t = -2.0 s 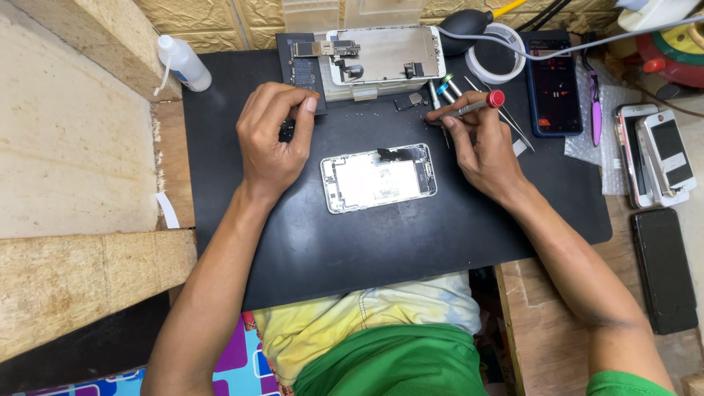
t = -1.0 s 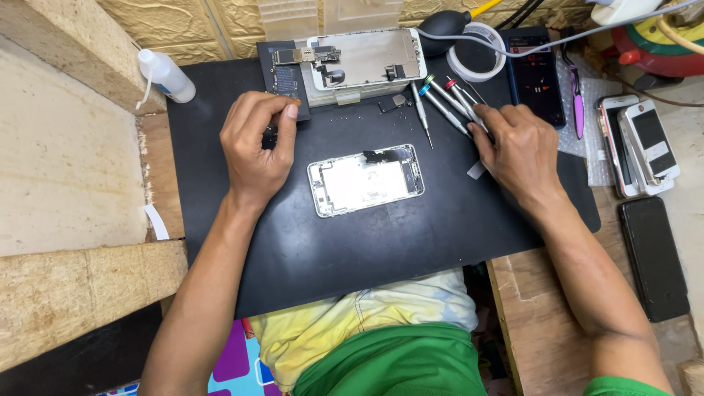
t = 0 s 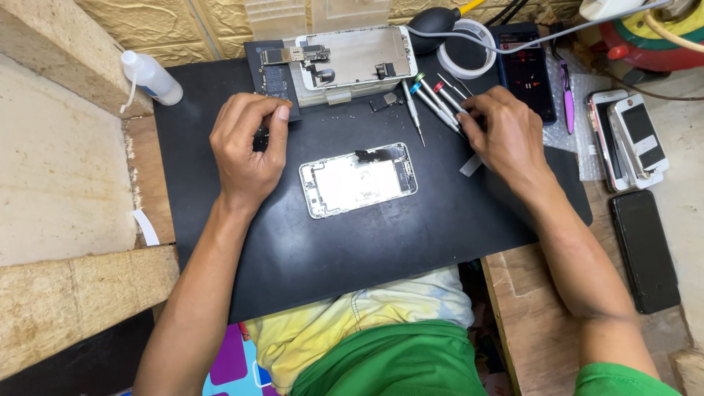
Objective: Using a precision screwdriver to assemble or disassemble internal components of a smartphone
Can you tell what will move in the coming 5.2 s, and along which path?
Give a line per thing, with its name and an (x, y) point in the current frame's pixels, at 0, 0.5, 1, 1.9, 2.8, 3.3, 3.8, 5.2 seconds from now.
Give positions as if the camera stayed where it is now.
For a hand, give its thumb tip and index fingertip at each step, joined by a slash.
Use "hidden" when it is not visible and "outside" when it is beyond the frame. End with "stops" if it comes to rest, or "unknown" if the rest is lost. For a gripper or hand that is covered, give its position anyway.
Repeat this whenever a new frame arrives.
red-capped precision screwdriver: (451, 102) (474, 150) (464, 168) (467, 158) (465, 159) (445, 173) (424, 186) (449, 130)
left hand: (282, 102)/(291, 104) (391, 180)/(395, 167) (406, 203)/(403, 186) (405, 202)/(402, 186) (406, 200)/(403, 183) (397, 188)/(395, 171) (354, 150)/(353, 146) (347, 146)/(347, 146)
right hand: (460, 117)/(464, 109) (463, 162)/(472, 138) (446, 175)/(457, 163) (454, 165)/(463, 151) (454, 165)/(464, 150) (425, 185)/(425, 174) (410, 182)/(407, 177) (428, 129)/(426, 117)

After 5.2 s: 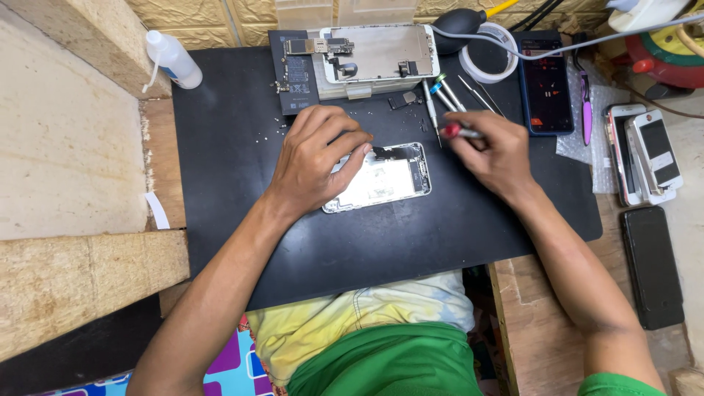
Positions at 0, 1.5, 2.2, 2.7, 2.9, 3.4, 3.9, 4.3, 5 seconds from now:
red-capped precision screwdriver: (469, 133) (434, 178) (430, 179) (437, 178) (449, 163) (438, 160) (434, 159) (437, 157) (432, 177)
left hand: (366, 142)/(366, 143) (382, 160)/(383, 157) (383, 159)/(382, 156) (382, 159)/(382, 156) (382, 159)/(381, 156) (383, 159)/(382, 156) (381, 157)/(381, 158) (380, 156)/(380, 158) (392, 172)/(390, 168)
right hand: (447, 131)/(446, 119) (428, 188)/(436, 182) (433, 189)/(438, 180) (435, 190)/(437, 178) (444, 177)/(441, 166) (424, 190)/(422, 159) (416, 186)/(426, 161) (422, 181)/(426, 166) (435, 183)/(419, 176)

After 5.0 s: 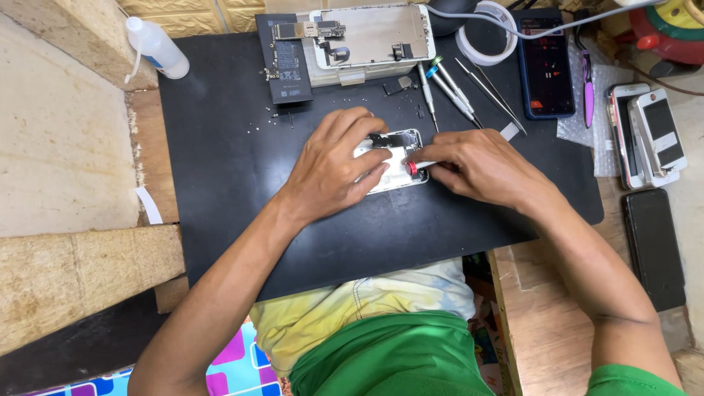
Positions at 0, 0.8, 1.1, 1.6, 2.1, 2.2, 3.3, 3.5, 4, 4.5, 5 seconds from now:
red-capped precision screwdriver: (428, 164) (417, 163) (417, 164) (454, 93) (393, 93) (390, 94) (390, 104) (392, 102) (393, 102) (397, 100) (398, 99)
small oblong metal phone component: hidden (413, 170) (415, 169) (424, 111) (374, 115) (373, 115) (374, 121) (375, 121) (378, 121) (380, 118) (382, 116)
right hand: (431, 171)/(415, 164) (423, 165)/(427, 169) (425, 163)/(431, 169) (430, 113)/(438, 116) (384, 111)/(390, 110) (382, 111)/(393, 111) (384, 120)/(380, 106) (386, 118)/(379, 107) (388, 115)/(393, 110) (391, 114)/(384, 103) (395, 110)/(389, 102)

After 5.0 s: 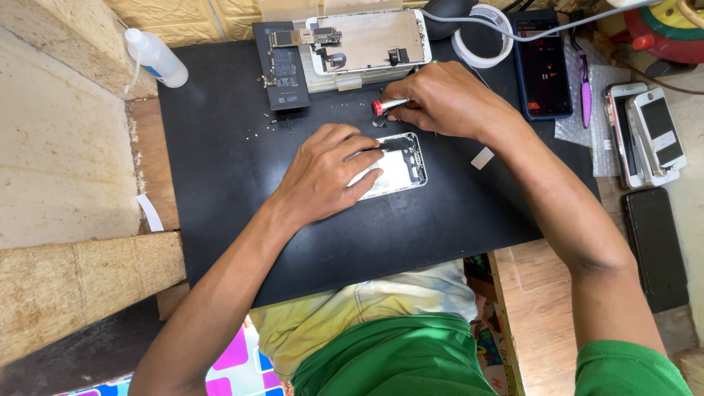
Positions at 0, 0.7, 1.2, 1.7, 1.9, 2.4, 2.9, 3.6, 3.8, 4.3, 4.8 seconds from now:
red-capped precision screwdriver: (397, 102) (406, 97) (467, 130) (454, 167) (454, 171) (476, 176) (484, 184) (459, 190) (460, 185) (473, 140) (337, 132)
open silver phone housing: (367, 168) (367, 168) (369, 168) (372, 170) (375, 171) (375, 171) (371, 175) (366, 198) (368, 189) (375, 185) (367, 184)
left hand: (381, 166)/(379, 156) (382, 166)/(378, 156) (378, 167)/(381, 158) (376, 166)/(379, 155) (365, 142)/(377, 125) (360, 213)/(357, 135) (353, 211)/(338, 151) (351, 234)/(324, 178) (351, 225)/(328, 167) (351, 228)/(308, 165) (342, 218)/(315, 178)
right hand: (394, 114)/(388, 106) (398, 112)/(389, 101) (450, 143)/(441, 128) (439, 171)/(431, 160) (438, 176)/(432, 161) (455, 185)/(450, 163) (463, 194)/(457, 171) (443, 202)/(436, 184) (444, 197)/(437, 178) (472, 147)/(447, 136) (331, 143)/(336, 94)

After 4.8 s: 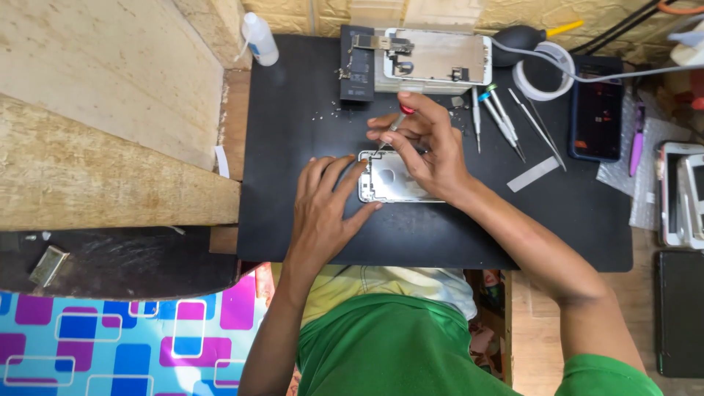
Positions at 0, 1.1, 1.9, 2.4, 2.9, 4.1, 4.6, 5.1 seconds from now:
red-capped precision screwdriver: (395, 125) (387, 126) (381, 129) (382, 131) (382, 131) (392, 121) (405, 111) (431, 99)
left hand: (380, 203)/(365, 163) (378, 200)/(365, 163) (386, 388)/(420, 374) unknown
right hand: (387, 134)/(403, 92) (378, 134)/(390, 100) (382, 137)/(386, 106) (377, 142)/(379, 109) (379, 144)/(383, 108) (383, 139)/(400, 90) (391, 127)/(432, 72) (408, 113)/(466, 67)

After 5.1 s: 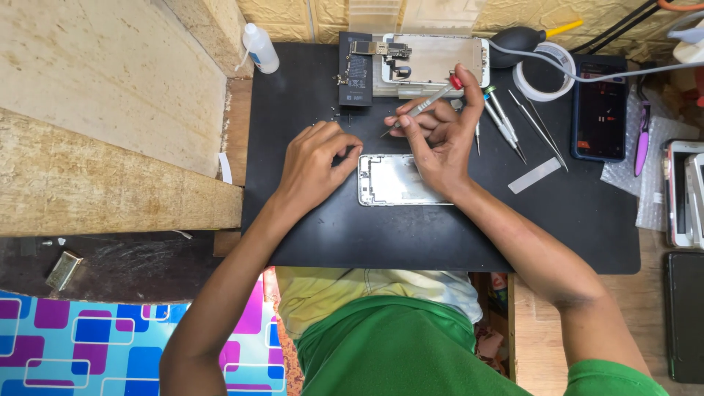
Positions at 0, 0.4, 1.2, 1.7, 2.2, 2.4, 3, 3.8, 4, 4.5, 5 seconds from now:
red-capped precision screwdriver: (425, 105) (436, 101) (389, 137) (380, 147) (372, 149) (372, 149) (367, 147) (365, 151) (367, 148) (368, 145) (373, 144)
left hand: (359, 145)/(357, 150) (364, 120)/(362, 128) (354, 133)/(353, 133) (352, 155)/(350, 150) (352, 156)/(351, 151) (353, 157)/(351, 152) (352, 159)/(352, 151) (351, 182)/(359, 143) (360, 212)/(363, 148) (365, 207)/(364, 151) (366, 212)/(364, 146)
right hand: (403, 118)/(458, 72) (414, 112)/(475, 69) (379, 148)/(401, 105) (366, 159)/(383, 121) (362, 162)/(368, 129) (366, 161)/(370, 129) (366, 163)/(365, 126) (366, 162)/(359, 135) (368, 159)/(363, 131) (368, 155)/(365, 127) (367, 159)/(372, 118)

